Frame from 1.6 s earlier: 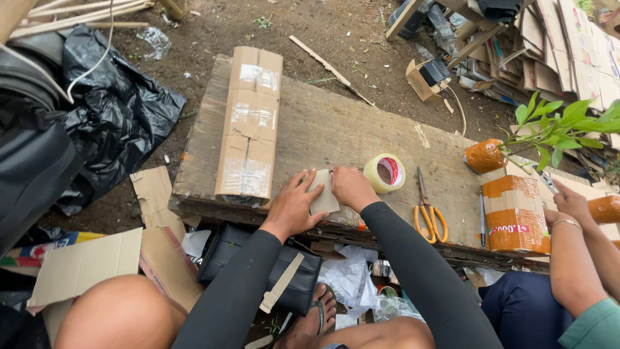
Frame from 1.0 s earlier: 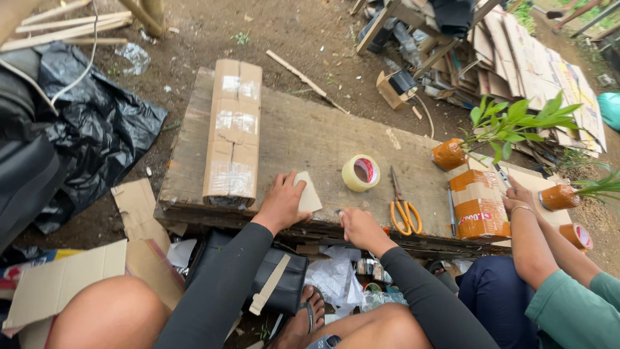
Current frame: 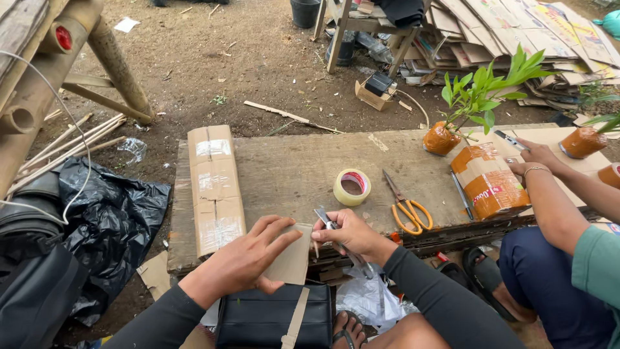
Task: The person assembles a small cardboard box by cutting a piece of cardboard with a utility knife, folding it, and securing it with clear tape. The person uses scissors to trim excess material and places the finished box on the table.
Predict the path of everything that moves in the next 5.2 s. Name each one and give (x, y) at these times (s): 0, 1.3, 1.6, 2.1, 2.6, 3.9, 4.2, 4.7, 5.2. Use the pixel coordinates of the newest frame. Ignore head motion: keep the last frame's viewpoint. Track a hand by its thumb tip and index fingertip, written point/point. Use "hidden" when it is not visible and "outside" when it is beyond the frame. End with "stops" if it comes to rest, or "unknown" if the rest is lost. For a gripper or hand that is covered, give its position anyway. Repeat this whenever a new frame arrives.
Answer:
small square cardboard piece: (291, 255) (253, 227) (242, 216) (239, 202) (250, 222) (256, 238) (255, 240) (253, 242) (267, 255)
silver utility knife: (341, 241) (308, 211) (310, 223) stops
orange-handled scissors: (405, 206) (405, 206) (405, 206) (404, 198) (319, 225) (316, 246) (317, 247) (314, 249) (309, 256)
left hand: (276, 289)/(295, 233) (259, 230)/(269, 227) (250, 219)/(258, 215) (251, 221)/(254, 207) (247, 225)/(262, 212) (255, 238)/(270, 237) (255, 239)/(269, 238) (254, 240)/(268, 239) (266, 241)/(282, 257)
right hand: (317, 234)/(319, 232) (306, 215)/(304, 203) (356, 184)/(348, 177) (402, 205)/(412, 196) (308, 238)/(321, 229) (300, 257)/(327, 245) (301, 257)/(325, 246) (299, 259)/(333, 250) (291, 264)/(313, 259)

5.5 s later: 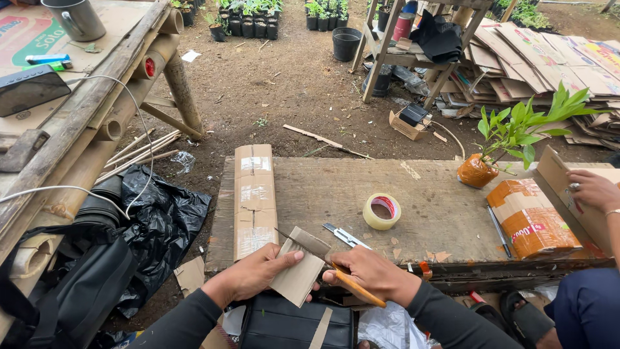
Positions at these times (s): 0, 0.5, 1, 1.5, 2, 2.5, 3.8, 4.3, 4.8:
small square cardboard piece: (300, 267) (284, 258) (249, 218) (252, 216) (288, 229) (229, 194) (225, 181) (233, 180) (187, 178)
orange-handled scissors: (339, 272) (353, 238) (353, 232) (413, 199) (363, 240) (434, 222) (439, 240) stops
short bent cardboard offcut: hidden (321, 195) (327, 191) (327, 191) (327, 191) (327, 191) (311, 348) hidden hidden
left hand: (300, 250)/(315, 268) (285, 237)/(301, 249) (256, 218)/(261, 204) (255, 219)/(260, 202) (295, 236)/(295, 217) (228, 205)/(223, 193) (211, 188)/(214, 182) (218, 190)/(222, 180) (186, 182)/(179, 171)
right hand: (322, 276)/(345, 273) (346, 240)/(351, 249) (347, 238)/(356, 242) (403, 203)/(406, 204) (354, 237)/(363, 237) (424, 220)/(436, 224) (338, 300)/(330, 302) outside (251, 265)/(220, 262)

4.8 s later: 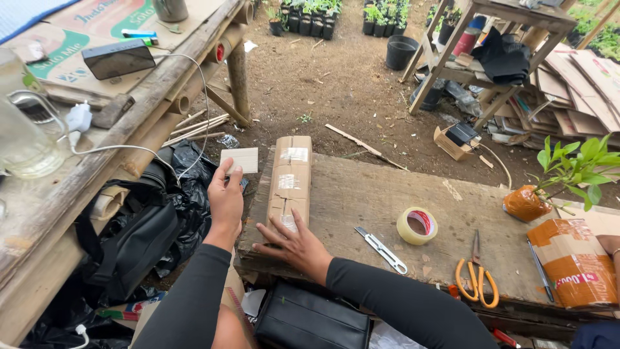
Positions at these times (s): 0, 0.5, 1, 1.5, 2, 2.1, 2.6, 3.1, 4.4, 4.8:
small square cardboard piece: (240, 161) (241, 160) (314, 239) (341, 282) (355, 292) (355, 293) (365, 310) (365, 302) (348, 308) (344, 302)
long taped cardboard box: (290, 189) (329, 178) (332, 293) (345, 291) (356, 296) (356, 297) (353, 300) (366, 312) (319, 343) (313, 325)
left hand: (240, 164)/(234, 153) (226, 157)/(231, 150) (300, 243)/(309, 213) (341, 304)/(352, 257) (350, 333)/(360, 252) (342, 335)/(359, 250) (358, 339)/(344, 260) (364, 333)/(354, 275) (337, 333)/(341, 290) (329, 327)/(334, 283)
right hand: (281, 253)/(254, 244) (344, 226)/(389, 130) (353, 325)/(338, 219) (365, 324)/(332, 245) (365, 284)/(346, 250) (366, 286)/(351, 243) (366, 313)/(367, 287) (370, 293)/(368, 276) (362, 291)/(356, 274) (365, 282)/(363, 269)

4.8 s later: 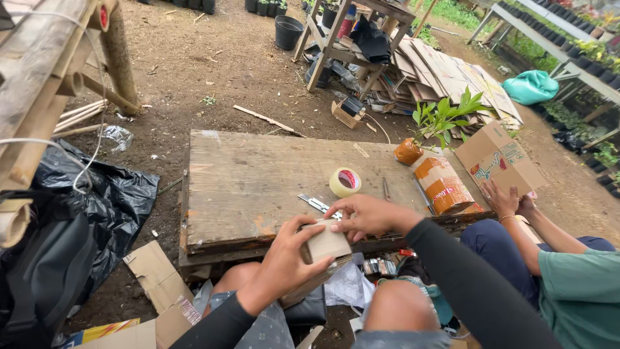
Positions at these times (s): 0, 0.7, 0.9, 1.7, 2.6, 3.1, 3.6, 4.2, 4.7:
small square cardboard piece: (327, 242) (342, 248) (345, 252) (326, 261) (336, 284) (332, 278) (335, 276) (341, 279) (340, 278)
long taped cardboard box: (315, 264) (441, 229) (430, 230) (377, 238) (426, 282) (377, 243) (376, 242) (413, 267) (399, 269)
roll of clear tape: (345, 182) (345, 182) (345, 182) (345, 182) (345, 182) (345, 182) (345, 182) (345, 182) (325, 220)
left hand: (328, 260)/(322, 227) (343, 270)/(340, 235) (347, 276)/(338, 242) (336, 280)/(317, 248) (344, 306)/(327, 279) (335, 304)/(324, 256) (336, 295)/(330, 253) (343, 303)/(339, 264) (336, 298)/(319, 258)
right hand: (337, 224)/(329, 217) (379, 260)/(353, 225) (382, 264)/(353, 222) (332, 259)/(328, 236) (339, 277)/(328, 260) (335, 264)/(339, 246) (333, 264)/(333, 248) (360, 191)/(361, 169) (377, 228)/(357, 208)

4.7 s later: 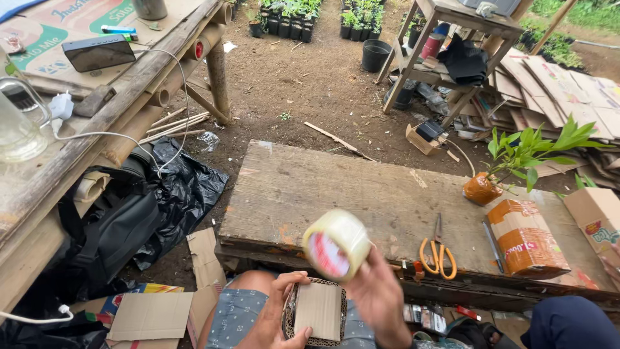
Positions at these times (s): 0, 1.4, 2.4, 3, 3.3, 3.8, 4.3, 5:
small square cardboard piece: (319, 310) hidden hidden hidden hidden (320, 295) (316, 337) hidden
long taped cardboard box: (316, 312) outside outside outside outside (199, 293) (224, 311) (155, 321)
roll of clear tape: (336, 245) (314, 303) (314, 309) (312, 308) (321, 311) (329, 329) outside (344, 326)
left hand: (307, 330)/(303, 281) (299, 319)/(286, 292) (289, 310)/(285, 295) (295, 310)/(288, 308) (275, 286)/(271, 294) (268, 314)/(271, 315) (210, 329)/(213, 334) (274, 313)/(275, 320)
right hand: (367, 266)/(354, 238) (340, 320)/(328, 290) (332, 324)/(333, 309) (322, 335)/(330, 316) (336, 298)/(334, 307) (311, 321)/(329, 300) (317, 345)/(319, 304) (330, 335)/(348, 320)

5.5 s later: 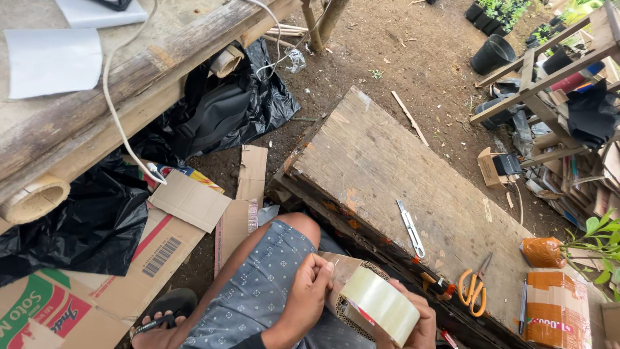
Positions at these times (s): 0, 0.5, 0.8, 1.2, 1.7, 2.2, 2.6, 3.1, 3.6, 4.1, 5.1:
small square cardboard piece: hidden hidden (368, 315) (367, 321) (386, 317) (389, 321) (394, 325) (377, 315) (382, 317) (377, 302) (400, 273)
long taped cardboard box: (347, 286) (361, 292) (496, 340) outside outside outside outside outside outside outside outside
roll of clear tape: (379, 306) (380, 306) (380, 297) (393, 308) outside (416, 343) (410, 340) (403, 339) (388, 330) (356, 341) (341, 320)
left hand: (331, 267)/(330, 273) (344, 296)/(338, 260) (367, 334)/(380, 247) (364, 333)/(385, 255) (372, 340)/(403, 273) (372, 340)/(408, 286) outside/(419, 301) (375, 341)/(391, 309) (381, 341)/(407, 294) (379, 335)/(383, 290) (386, 302)/(412, 282)
right hand: (377, 313)/(398, 303) (383, 307)/(410, 303) (380, 309)/(404, 299) (405, 302)/(400, 309) (427, 335)/(428, 348) (417, 332)/(414, 344) (411, 329)/(408, 344) (405, 327)/(405, 341) (392, 318)/(392, 333) (369, 333)/(364, 343) (357, 319)/(339, 314)

